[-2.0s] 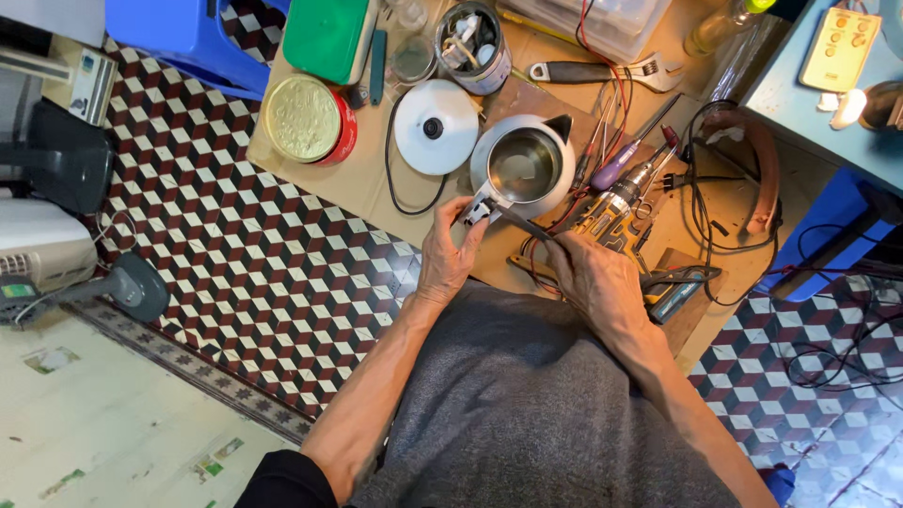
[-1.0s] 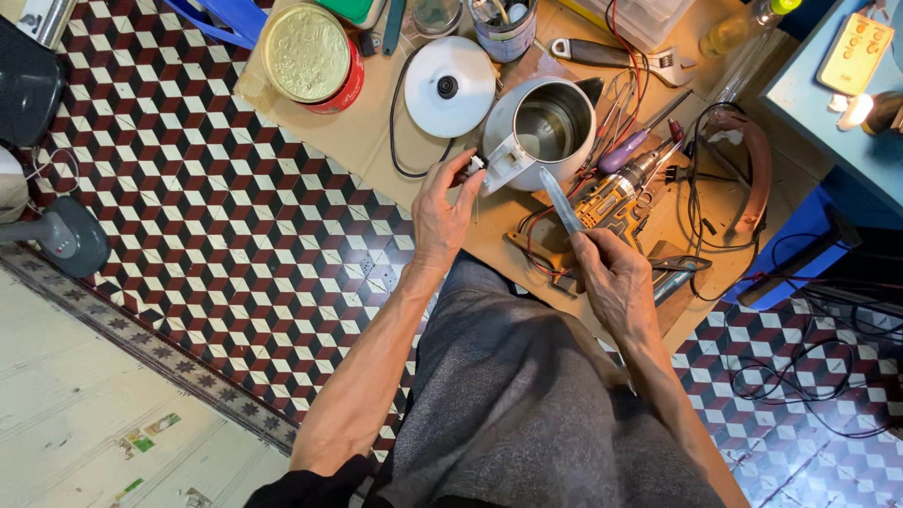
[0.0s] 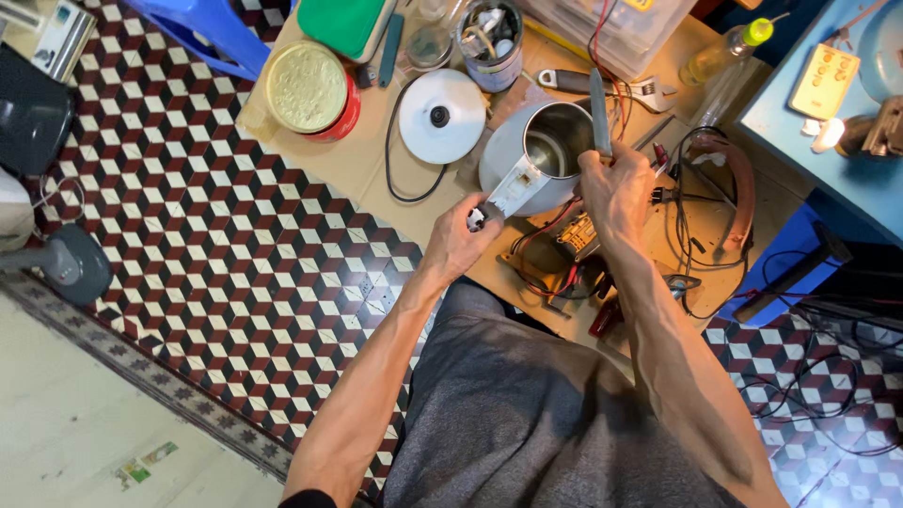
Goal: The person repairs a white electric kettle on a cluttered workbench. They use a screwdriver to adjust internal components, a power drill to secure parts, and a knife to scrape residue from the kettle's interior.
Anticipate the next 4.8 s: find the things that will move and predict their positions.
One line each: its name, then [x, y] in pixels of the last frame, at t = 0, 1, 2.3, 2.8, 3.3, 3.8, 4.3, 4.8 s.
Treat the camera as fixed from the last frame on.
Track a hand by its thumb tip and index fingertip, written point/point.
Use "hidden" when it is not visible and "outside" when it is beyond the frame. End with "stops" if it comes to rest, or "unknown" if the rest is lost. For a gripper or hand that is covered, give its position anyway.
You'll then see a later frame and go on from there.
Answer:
white electric kettle: [536, 155] [611, 97] [627, 90] [623, 90] [612, 99] [558, 110] [540, 124] [535, 116]
knife with orange handle: [601, 127] [647, 129] [646, 139] [643, 137] [638, 127] [591, 115] [670, 192] [662, 210]
purple-handled screwdriver: [649, 137] [649, 137] [649, 137] [649, 137] [649, 137] [649, 137] [649, 137] [602, 154]
small black-and-white kettle switch with wires: [477, 219] [612, 105] [626, 102] [621, 104] [589, 119] [499, 178] [504, 199] [508, 219]
left hand: [499, 220]/[495, 202] [650, 119]/[621, 106] [659, 118]/[639, 102] [653, 120]/[634, 103] [627, 125]/[591, 136] [531, 175]/[525, 183] [537, 191]/[533, 193] [517, 189]/[526, 207]
right hand: [595, 153]/[591, 152] [655, 121]/[644, 140] [658, 130]/[644, 149] [656, 130]/[641, 148] [651, 120]/[640, 137] [609, 114]/[606, 112] [652, 193]/[660, 193] [603, 134]/[609, 161]

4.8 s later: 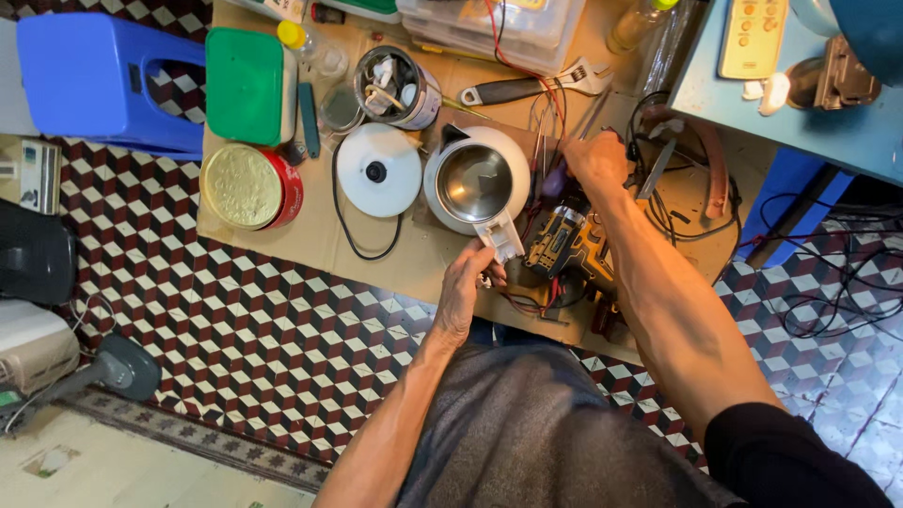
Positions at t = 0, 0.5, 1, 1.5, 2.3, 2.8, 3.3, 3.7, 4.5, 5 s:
white electric kettle: [477, 179] [490, 172] [496, 167] [499, 168] stops
purple-handled screwdriver: [567, 162] [605, 321] [632, 331] [635, 327] [620, 305] [608, 288] [602, 282] [590, 266] [587, 267] [655, 210]
small black-and-white kettle switch with wires: [487, 278] [513, 276] [538, 275] [545, 276] stops
left hand: [484, 250]/[501, 258] [520, 228]/[537, 227] [543, 233]/[553, 227] [546, 235]/[555, 230] [549, 236]/[557, 227] [547, 236]/[556, 233] [546, 233]/[553, 234] [546, 236]/[556, 235] stops
right hand: [561, 143]/[577, 164] [585, 315]/[584, 289] [591, 305]/[589, 274] [589, 301]/[588, 271] [587, 291]/[587, 266] [593, 285]/[588, 262] [587, 286]/[587, 262] [593, 277]/[577, 268] [595, 275]/[576, 277] [652, 216]/[649, 203]

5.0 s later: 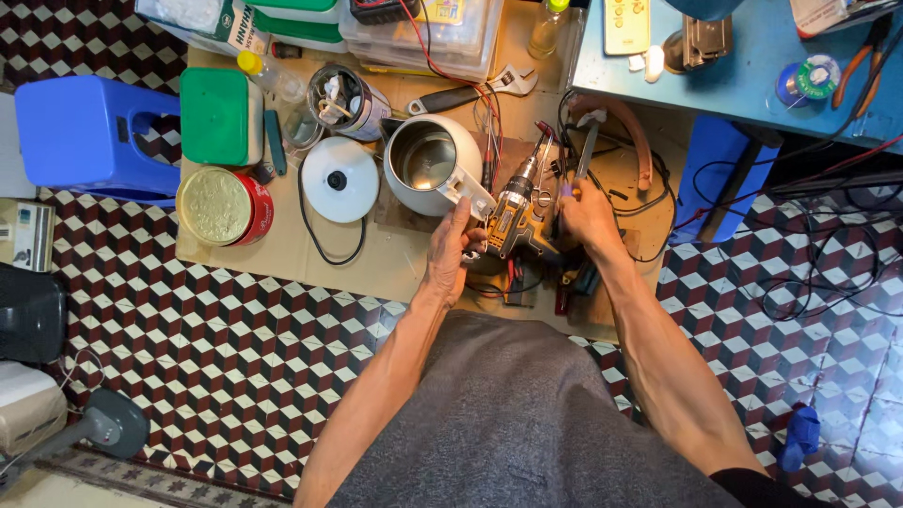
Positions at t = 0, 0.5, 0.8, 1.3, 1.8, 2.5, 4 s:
small black-and-white kettle switch with wires: [471, 251] [491, 233] [518, 251] [508, 247] [493, 237] [474, 216] [464, 198]
left hand: [462, 206]/[479, 207] [439, 211]/[476, 198] [469, 248]/[479, 245] [496, 244]/[506, 239] [477, 257]/[479, 240] [467, 217]/[470, 199] [430, 211]/[437, 181]
right hand: [565, 193]/[563, 184] [490, 243]/[497, 231] [528, 247]/[536, 232] [519, 257]/[528, 232] [512, 239]/[517, 221] [466, 227]/[480, 187] [465, 213]/[479, 192]

